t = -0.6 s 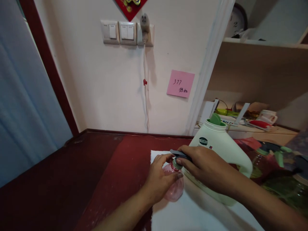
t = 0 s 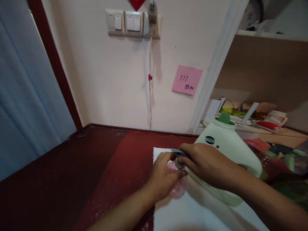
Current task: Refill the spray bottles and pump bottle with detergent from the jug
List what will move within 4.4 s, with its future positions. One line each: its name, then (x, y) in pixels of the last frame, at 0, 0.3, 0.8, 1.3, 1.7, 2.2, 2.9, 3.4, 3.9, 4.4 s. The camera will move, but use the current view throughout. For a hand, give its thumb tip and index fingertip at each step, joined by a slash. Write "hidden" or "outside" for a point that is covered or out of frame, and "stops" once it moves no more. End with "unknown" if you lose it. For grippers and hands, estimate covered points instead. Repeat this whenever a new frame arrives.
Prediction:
left hand: (185, 172)/(180, 160) (188, 168)/(178, 159) (183, 163)/(183, 165) (185, 164)/(183, 161) (192, 166)/(182, 157) (187, 166)/(185, 161) (185, 164)/(185, 161) (181, 162)/(184, 165) (188, 166)/(182, 157) (189, 168)/(182, 157)

